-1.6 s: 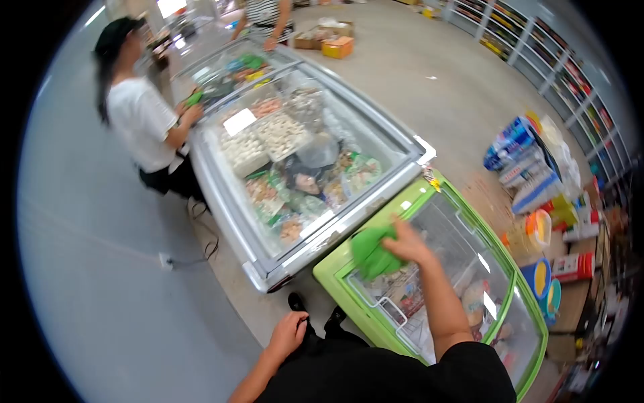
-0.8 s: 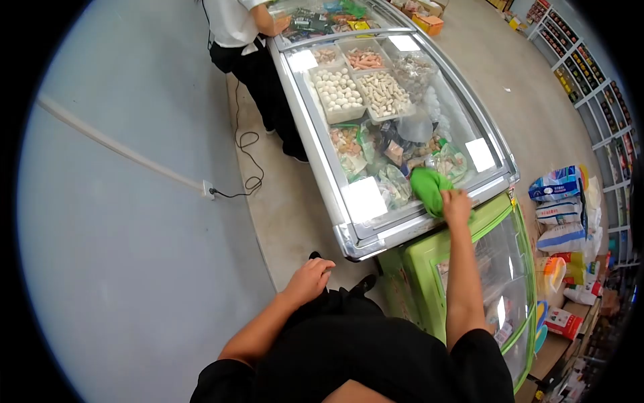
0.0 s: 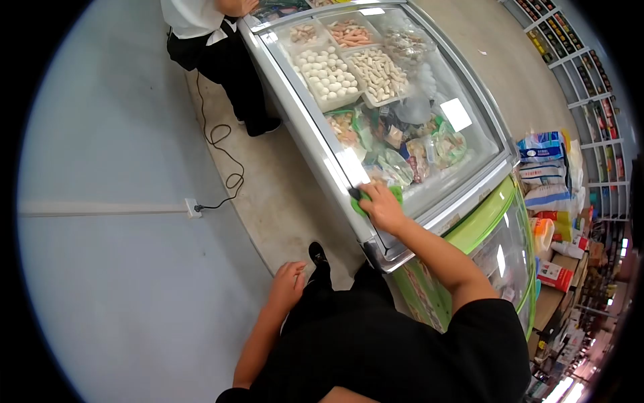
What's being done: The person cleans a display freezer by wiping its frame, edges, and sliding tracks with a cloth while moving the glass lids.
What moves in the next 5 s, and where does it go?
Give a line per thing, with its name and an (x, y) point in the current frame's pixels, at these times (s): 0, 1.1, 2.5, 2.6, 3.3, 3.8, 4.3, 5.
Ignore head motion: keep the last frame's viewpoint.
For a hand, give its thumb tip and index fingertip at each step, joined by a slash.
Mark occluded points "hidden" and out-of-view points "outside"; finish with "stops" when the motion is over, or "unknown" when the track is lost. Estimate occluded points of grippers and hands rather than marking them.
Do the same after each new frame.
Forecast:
green and black cleaning cloth: (374, 198) (467, 195) (428, 210) (435, 204) (462, 183) (457, 183) (478, 163) (484, 156)
left hand: (303, 275)/(304, 265) (353, 275)/(355, 267) (419, 226)/(437, 222) (426, 220)/(443, 217) (458, 207)/(463, 198) (468, 194)/(474, 192) (492, 172)/(493, 170) (500, 162)/(501, 160)
right hand: (368, 208)/(363, 205) (471, 200)/(471, 199) (470, 263)/(485, 255) (464, 265)/(480, 258) (459, 259)/(477, 262) (461, 259)/(477, 262) unknown

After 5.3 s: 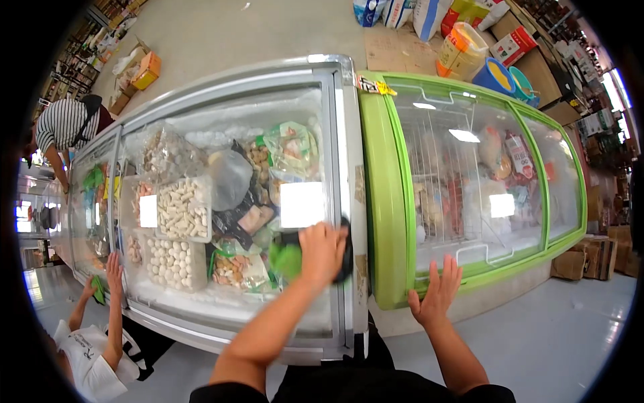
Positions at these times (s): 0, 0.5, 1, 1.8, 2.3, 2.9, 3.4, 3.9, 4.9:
green and black cleaning cloth: (310, 254) (311, 100) (311, 206) (311, 268) (307, 270) (225, 267) (255, 230) (229, 88) (320, 95)
sliding glass freezer lid with gray frame: (223, 207) (223, 207) (223, 207) (223, 207) (202, 208) (175, 213) (164, 206) (162, 202) (148, 188)
left hand: (343, 239)/(343, 234) (334, 75)/(333, 73) (340, 186)/(339, 176) (339, 249)/(339, 239) (340, 248)/(335, 239) (258, 240)/(254, 236) (225, 231)/(229, 215) (214, 229)/(218, 221) (182, 231)/(189, 221)
right hand: (413, 289)/(436, 262) (412, 290)/(436, 264) (413, 289)/(435, 265) (383, 305)/(397, 285) (300, 273)/(332, 250) (241, 263)/(251, 245) (271, 223)/(267, 199) (230, 93)/(224, 83) (315, 91)/(324, 81)

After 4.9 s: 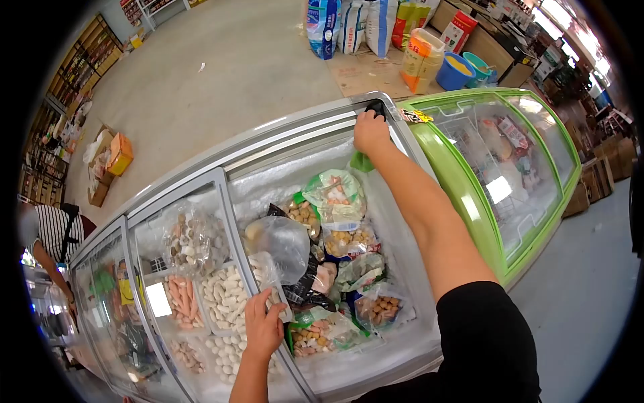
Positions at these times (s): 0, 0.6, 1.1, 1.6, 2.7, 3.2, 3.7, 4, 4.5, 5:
green and black cleaning cloth: (367, 136) (373, 144) (398, 211) (437, 337) (517, 355) (475, 358) (433, 354) (343, 396) (402, 371) (406, 375)
sliding glass freezer lid with gray frame: (189, 284) (191, 298) (193, 303) (199, 318) (204, 346) (204, 346) (204, 346) (202, 361) (202, 362) (181, 365)
left hand: (274, 321)/(283, 308) (273, 319)/(281, 305) (274, 319)/(282, 307) (273, 318)/(281, 309) (388, 383)/(396, 374) outside/(374, 401) outside outside (316, 399)/(304, 393) outside/(284, 397)
right hand: (361, 133)/(366, 121) (368, 146)/(372, 131) (398, 204)/(405, 182) (441, 334)/(452, 315) (520, 341)/(521, 333) (484, 362)/(487, 355) (442, 359)/(436, 355) (347, 400)/(343, 394) (410, 377)/(403, 370) (410, 376)/(391, 364)

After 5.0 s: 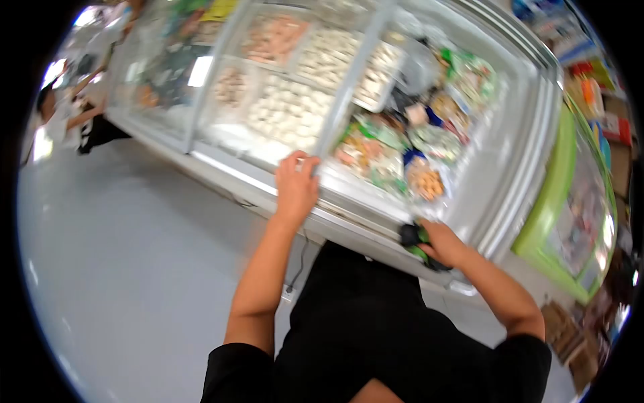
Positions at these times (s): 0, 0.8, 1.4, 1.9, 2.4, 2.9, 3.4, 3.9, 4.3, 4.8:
green and black cleaning cloth: (420, 245) (348, 210) (334, 205) (284, 184) (231, 162) (214, 156) (275, 186) (473, 271) (301, 174) (254, 171)
sliding glass freezer lid with gray frame: (247, 60) (217, 41) (200, 52) (192, 53) (191, 64) stops
left hand: (316, 179)/(318, 161) (258, 155)/(256, 139) (225, 134)/(213, 116) (205, 127)/(183, 113) (204, 126)/(187, 113) (206, 128)/(188, 113) (202, 125)/(188, 114) (209, 187)/(198, 176) (210, 185)/(205, 173) (199, 176)/(197, 166)
right hand: (421, 249)/(419, 222) (349, 216)/(353, 195) (337, 211)/(341, 192) (289, 188)/(291, 171) (228, 158)/(226, 142) (208, 150)/(200, 150) (273, 183)/(265, 180) (457, 248)/(461, 250) (294, 162)/(294, 142) (253, 169)/(247, 161)

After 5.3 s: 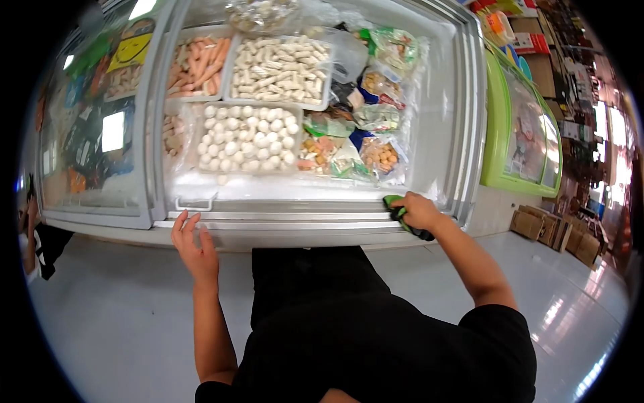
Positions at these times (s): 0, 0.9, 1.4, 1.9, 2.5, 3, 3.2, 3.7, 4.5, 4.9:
green and black cleaning cloth: (404, 216) (387, 213) (171, 277) (183, 267) (199, 222) (192, 223) (192, 223) (193, 222) (191, 206) (196, 209)
left hand: (202, 229)/(198, 216) (230, 229)/(226, 218) (148, 291)/(142, 283) (178, 274)/(175, 263) (205, 258)/(202, 245) (201, 260)/(197, 249) (201, 261)/(197, 250) (196, 259)/(193, 248) (182, 257)/(179, 248) (153, 251)/(149, 244)
right hand: (405, 216)/(393, 207) (386, 220)/(386, 214) (175, 276)/(162, 276) (168, 267)/(166, 248) (174, 219)/(179, 208) (171, 218)/(172, 207) (172, 217)/(174, 209) (175, 218)/(179, 205) stops

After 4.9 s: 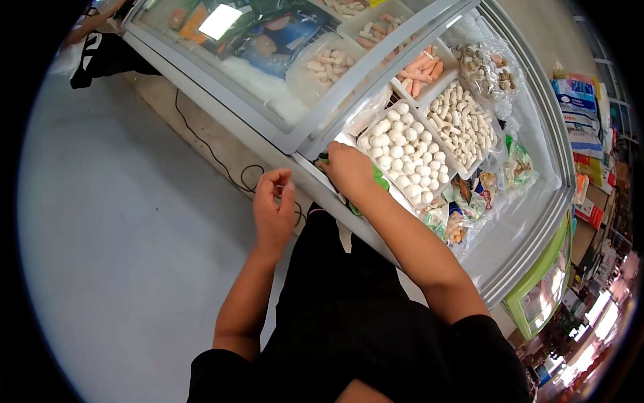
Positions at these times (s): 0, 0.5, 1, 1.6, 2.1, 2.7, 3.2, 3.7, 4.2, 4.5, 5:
green and black cleaning cloth: (354, 181) (436, 252) (477, 293) (474, 292) (490, 300) (456, 275) (363, 174) (351, 168) (450, 275) (450, 270) (392, 200)
sliding glass freezer lid with gray frame: (287, 40) (287, 40) (287, 40) (287, 40) (287, 40) (287, 40) (287, 40) (287, 40) (310, 2) outside (351, 23)
left hand: (289, 184)/(289, 174) (320, 196)/(319, 185) (390, 190)/(391, 182) (440, 226)/(441, 218) (423, 237)/(426, 232) (322, 238)/(323, 231) (264, 222)/(266, 217) (259, 199)/(263, 193) (352, 122)/(358, 102) (348, 124)/(354, 101) (376, 158)/(389, 143)
right hand: (318, 164)/(334, 157) (406, 243)/(417, 238) (461, 289)/(460, 285) (458, 294)/(457, 288) (475, 302)/(475, 299) (438, 279)/(438, 270) (320, 162)/(322, 160) (310, 155)/(312, 154) (427, 268)/(431, 262) (429, 265)/(431, 261) (396, 178)/(401, 176)

